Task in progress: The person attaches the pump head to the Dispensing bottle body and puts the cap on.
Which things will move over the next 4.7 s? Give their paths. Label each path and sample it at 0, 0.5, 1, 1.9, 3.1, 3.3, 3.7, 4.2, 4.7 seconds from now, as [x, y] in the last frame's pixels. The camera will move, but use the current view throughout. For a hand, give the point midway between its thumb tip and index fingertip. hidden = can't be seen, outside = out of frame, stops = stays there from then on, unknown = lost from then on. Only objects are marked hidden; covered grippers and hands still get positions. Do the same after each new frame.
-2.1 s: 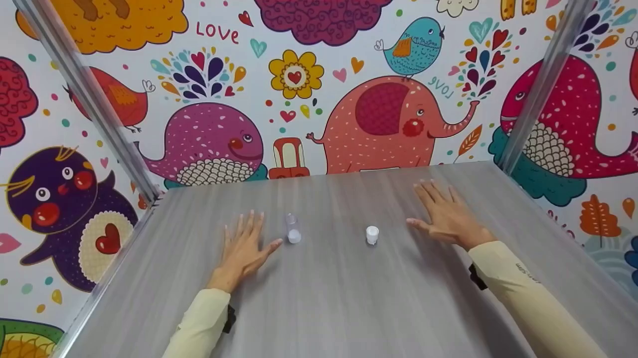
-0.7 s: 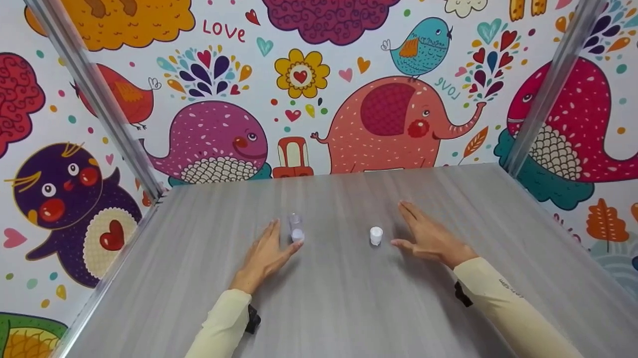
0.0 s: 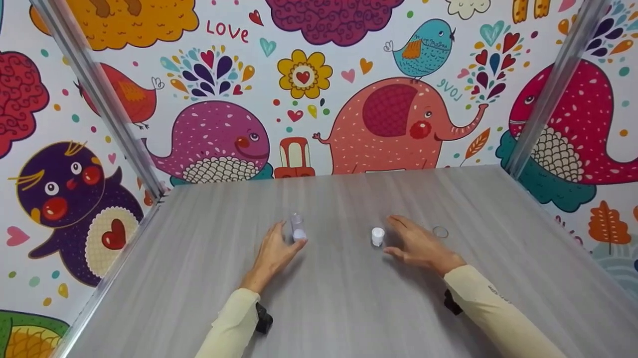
white pump head: [378, 237] [378, 237] [378, 236] [378, 235] [375, 234] [374, 232] [371, 229] [367, 224] [362, 221]
right hand: [386, 240] [380, 238] [376, 236] [375, 240] [372, 240] [371, 238] [370, 233] [366, 229] [360, 228]

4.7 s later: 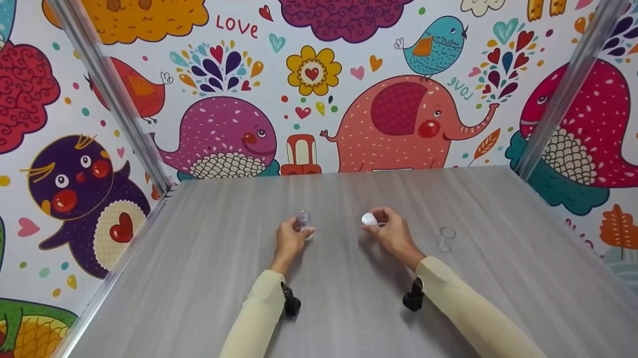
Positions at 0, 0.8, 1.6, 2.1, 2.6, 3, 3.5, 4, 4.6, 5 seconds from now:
white pump head: [369, 220] [358, 215] [349, 212] [342, 211] [336, 211] [332, 209] [328, 207] [320, 207] [312, 206] [310, 206]
right hand: [367, 226] [355, 221] [345, 218] [337, 217] [330, 216] [328, 215] [322, 212] [316, 213] [311, 212] [307, 212]

